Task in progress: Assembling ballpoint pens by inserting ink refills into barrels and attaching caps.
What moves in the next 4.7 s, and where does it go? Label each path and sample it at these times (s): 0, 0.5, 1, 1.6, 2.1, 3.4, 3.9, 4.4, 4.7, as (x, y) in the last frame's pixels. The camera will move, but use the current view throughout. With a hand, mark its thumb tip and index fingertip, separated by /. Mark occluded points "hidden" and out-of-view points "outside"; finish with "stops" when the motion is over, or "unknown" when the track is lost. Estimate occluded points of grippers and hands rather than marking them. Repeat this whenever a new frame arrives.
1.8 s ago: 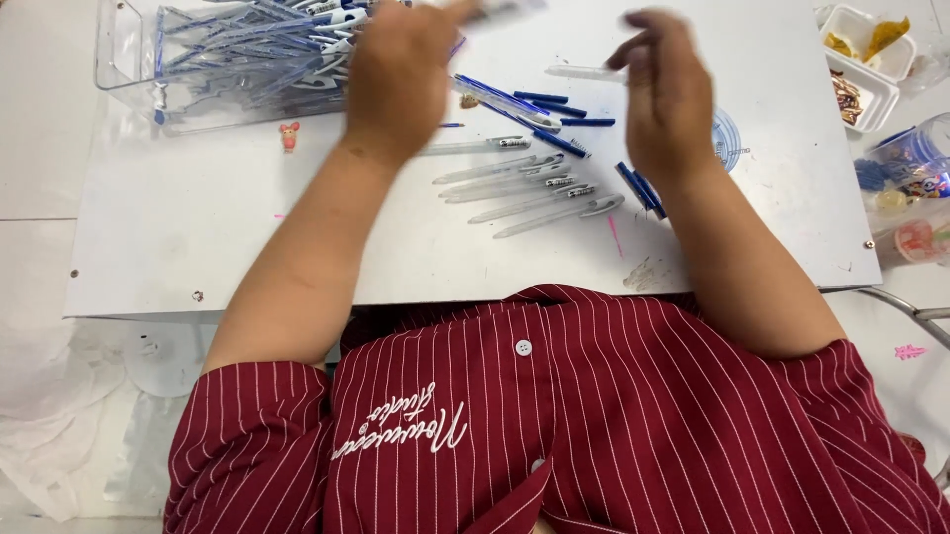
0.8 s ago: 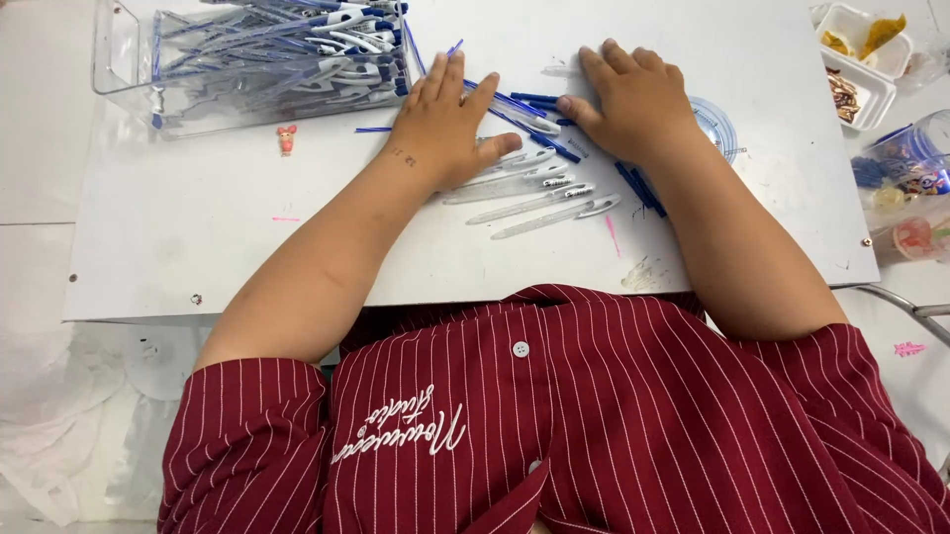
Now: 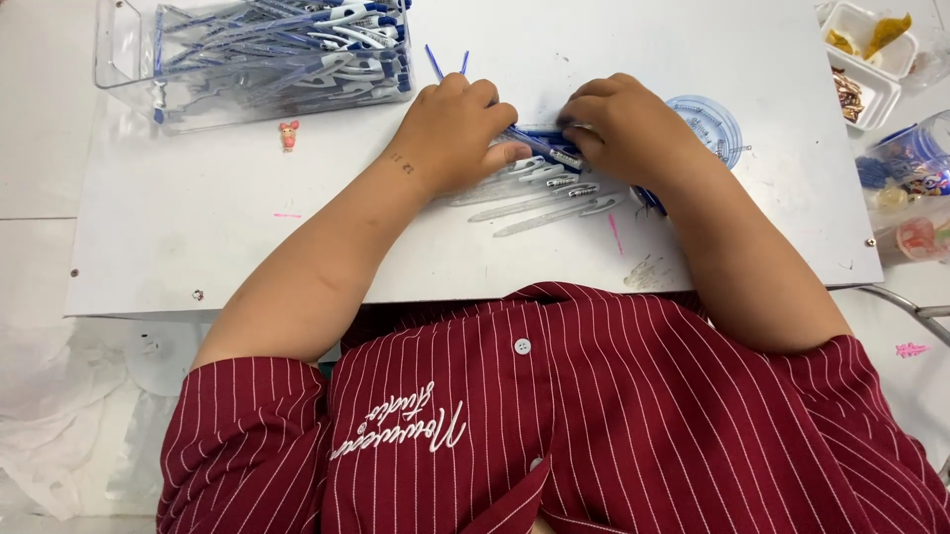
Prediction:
clear pen barrel with white clip: hidden (536, 97) (539, 85) (528, 88) (524, 94) (524, 82) (528, 84) (514, 66) (512, 62)
round light blue bowl: (701, 135) (701, 135) (701, 135) (691, 147) (661, 126) (657, 119) (665, 114) stops
left hand: (529, 148)/(506, 121) (537, 117)/(519, 93) (515, 100)/(530, 68) (507, 95)/(495, 99) (516, 95)/(500, 99) (511, 85)/(503, 85) (511, 93)/(508, 86) (501, 79)/(494, 71) (499, 78)/(490, 64)
right hand: (579, 134)/(565, 120) (570, 103)/(565, 91) (638, 62)/(641, 42) (680, 128)/(694, 104) (654, 95)/(672, 93) (649, 87)/(657, 74) (620, 62)/(632, 53) (587, 101)/(588, 79) (566, 148)/(550, 132)

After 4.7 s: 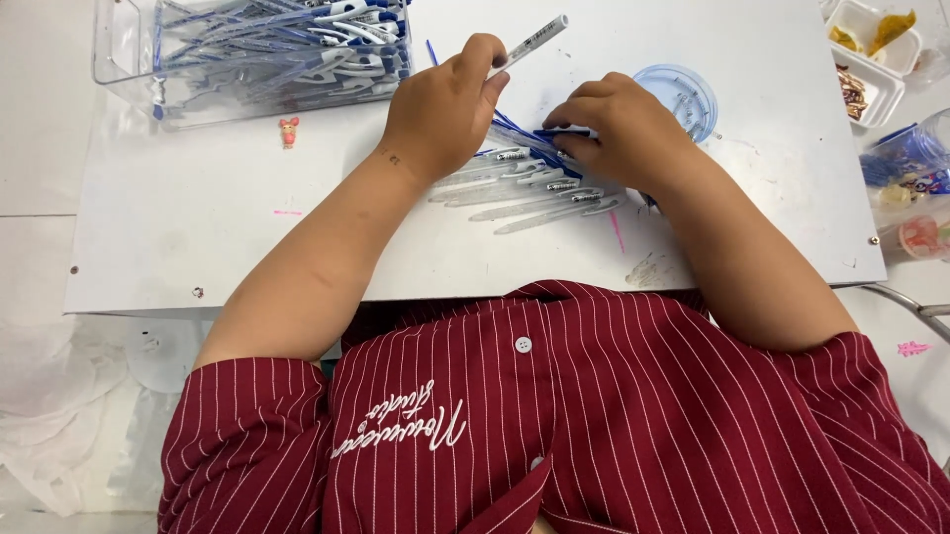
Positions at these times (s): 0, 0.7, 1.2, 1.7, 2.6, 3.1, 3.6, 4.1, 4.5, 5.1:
clear pen barrel with white clip: (512, 56) (512, 62) (509, 65) (498, 37) (500, 58) (496, 52) (504, 59) (508, 64) (508, 65) (518, 90)
thin blue ink refill: hidden hidden (538, 131) (554, 99) (616, 35) (522, 39) (499, 64) (504, 67) (504, 68) hidden
dark blue pen cap: hidden (572, 107) (572, 107) (572, 107) (572, 107) (572, 107) (568, 111) (578, 121) (595, 62) (597, 84)
left hand: (500, 73)/(491, 59) (498, 76)/(489, 67) (496, 77)/(487, 71) (483, 56)/(477, 47) (474, 68)/(488, 58) (486, 69)/(477, 53) (494, 75)/(482, 61) (496, 79)/(485, 66) (497, 81)/(492, 66) (503, 99)/(506, 85)
right hand: (568, 144)/(552, 129) (578, 132)/(579, 118) (572, 141)/(570, 130) (605, 91)/(600, 87) (672, 19)/(662, 21) (595, 85)/(596, 68) (585, 122)/(579, 109) (588, 130)/(580, 116) (599, 70)/(593, 62) (584, 91)/(581, 69)

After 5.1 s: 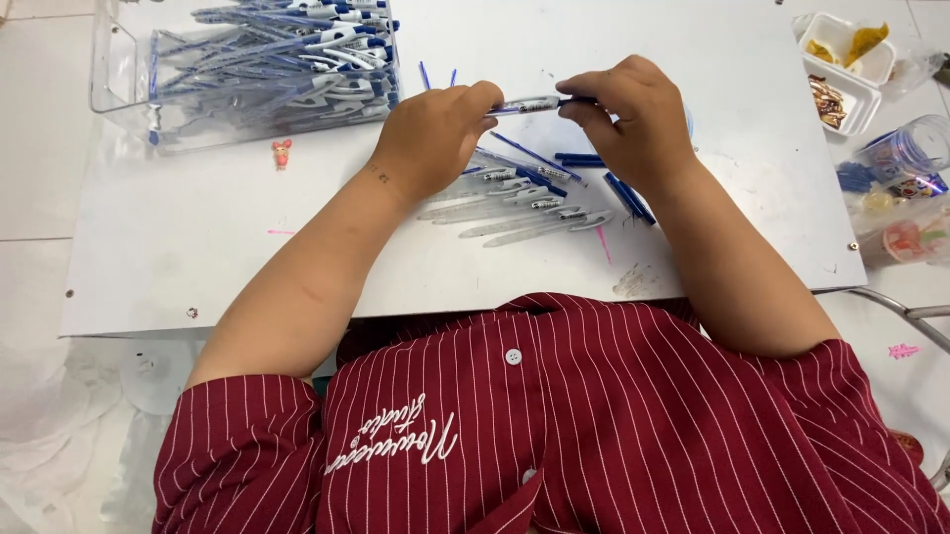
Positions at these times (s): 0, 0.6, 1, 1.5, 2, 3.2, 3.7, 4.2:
dark blue pen cap: (579, 101) (564, 83) (573, 87) hidden hidden hidden hidden hidden
left hand: (490, 117)/(492, 104) (486, 111)/(483, 99) (493, 115)/(490, 104) (498, 129)/(490, 124) (498, 118)/(496, 116) (339, 17)/outside (481, 153)/(488, 138) (481, 151)/(487, 147)
right hand: (568, 107)/(563, 88) (585, 93)/(584, 86) (584, 90)/(589, 74) (578, 106)/(576, 121) (581, 86)/(584, 133) (645, 50)/(656, 24) (620, 74)/(616, 69) (606, 88)/(605, 86)

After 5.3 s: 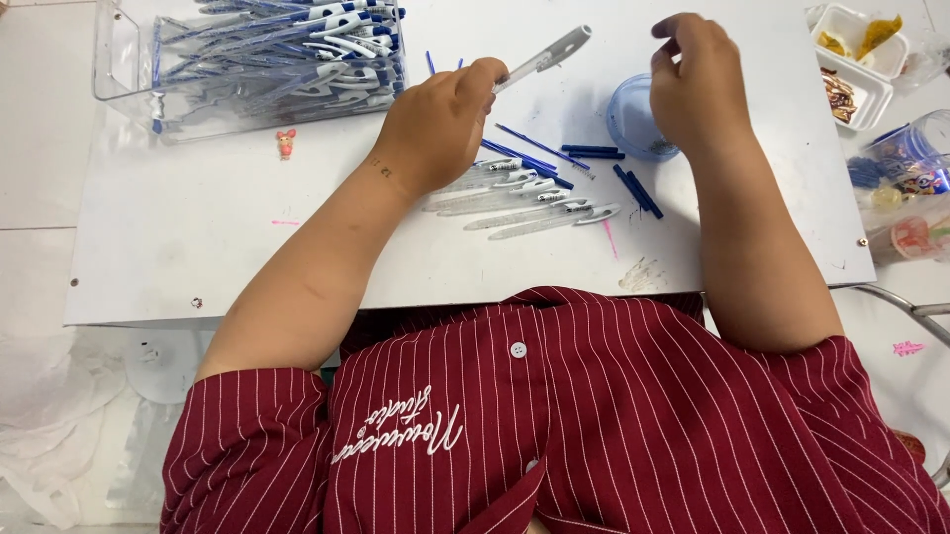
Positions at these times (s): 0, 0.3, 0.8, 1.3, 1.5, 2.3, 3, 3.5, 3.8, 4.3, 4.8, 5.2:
clear pen barrel with white clip: (528, 68) (534, 77) (537, 79) (536, 76) (535, 78) (501, 55) (510, 62) (509, 61) (507, 63) (505, 64) (507, 61) (532, 101)
left hand: (479, 98)/(498, 77) (487, 101)/(500, 84) (490, 102)/(502, 83) (488, 99)/(505, 76) (490, 98)/(505, 79) (487, 73)/(484, 50) (495, 79)/(492, 63) (496, 84)/(497, 59) (498, 88)/(498, 61) (490, 80)/(489, 78) (492, 84)/(492, 72) (516, 118)/(533, 85)
right hand: (667, 56)/(659, 34) (649, 67)/(644, 46) (646, 71)/(641, 51) (656, 64)/(658, 31) (650, 66)/(658, 30) (659, 114)/(664, 97) (663, 104)/(667, 95) (663, 49)/(655, 38) (672, 47)/(659, 37) (677, 118)/(653, 92) (672, 60)/(659, 60) (626, 52)/(646, 23)

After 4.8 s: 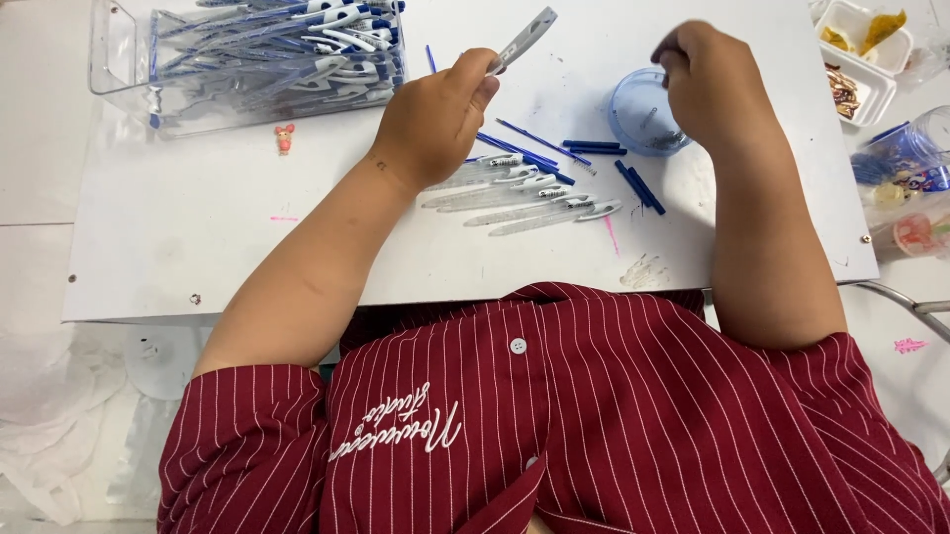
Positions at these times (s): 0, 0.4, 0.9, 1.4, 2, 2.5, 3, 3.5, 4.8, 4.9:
clear pen barrel with white clip: (505, 56) (531, 97) (526, 111) (527, 118) (493, 45) (497, 40) (502, 52) (509, 66) (517, 78) (517, 81)
thin blue ink refill: (545, 142) (545, 142) (545, 142) (545, 142) (537, 141) (551, 86) (607, 48) (625, 56) (678, 29) (672, 32)
small metal spring: hidden (615, 57) (586, 98) hidden hidden hidden hidden hidden hidden hidden
left hand: (491, 80)/(490, 68) (515, 115)/(532, 81) (516, 127)/(533, 93) (520, 128)/(529, 106) (477, 67)/(473, 58) (482, 67)/(482, 48) (485, 74)/(492, 46) (492, 82)/(501, 57) (502, 92)/(514, 65) (503, 93)/(517, 67)
right hand: (672, 56)/(659, 56) (626, 48)/(646, 18) (585, 83)/(595, 62) (586, 72)/(563, 92) (540, 140)/(542, 131) (556, 96)/(558, 94) (632, 70)/(605, 18) (605, 53)/(600, 37) (680, 25)/(660, 27) (671, 28)/(653, 31)

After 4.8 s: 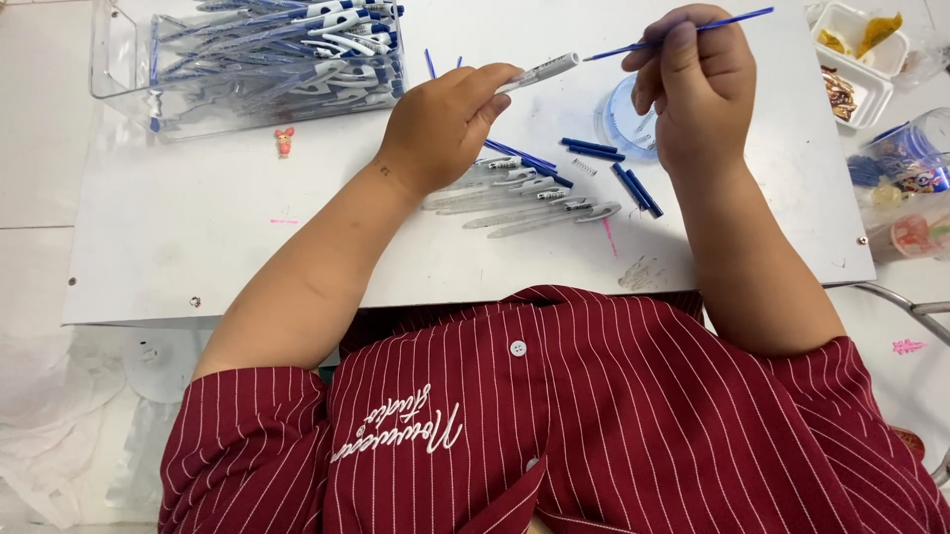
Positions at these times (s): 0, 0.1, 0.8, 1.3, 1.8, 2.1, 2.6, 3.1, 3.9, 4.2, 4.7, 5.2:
clear pen barrel with white clip: (518, 82) (519, 84) (516, 79) (509, 73) (512, 80) (514, 83) (516, 80) (519, 89) (528, 105) (528, 102) (533, 105) hidden
thin blue ink refill: (678, 34) (672, 37) (510, 84) (505, 78) (506, 84) (508, 86) (511, 85) hidden hidden hidden hidden hidden
dark blue pen cap: (589, 144) (589, 144) (589, 144) (589, 144) (585, 147) (585, 99) (598, 70) (597, 69) hidden hidden hidden hidden
left hand: (503, 95)/(515, 69) (505, 97)/(518, 71) (503, 98)/(512, 75) (492, 89)/(491, 77) (492, 93)/(492, 86) (495, 95)/(496, 87) (496, 94)/(499, 85) (500, 102)/(508, 88) (512, 115)/(522, 100) (510, 111)/(514, 97) (512, 111)/(519, 101) (297, 13)/outside
right hand: (680, 30)/(660, 32) (671, 33)/(653, 35) (601, 71)/(609, 17) (622, 122)/(619, 101) (587, 153)/(583, 136) (586, 112)/(586, 96) (600, 74)/(596, 66) (608, 66)/(604, 62) (594, 86)/(582, 62) (596, 81)/(604, 87) (600, 77)/(600, 123) (694, 11)/outside

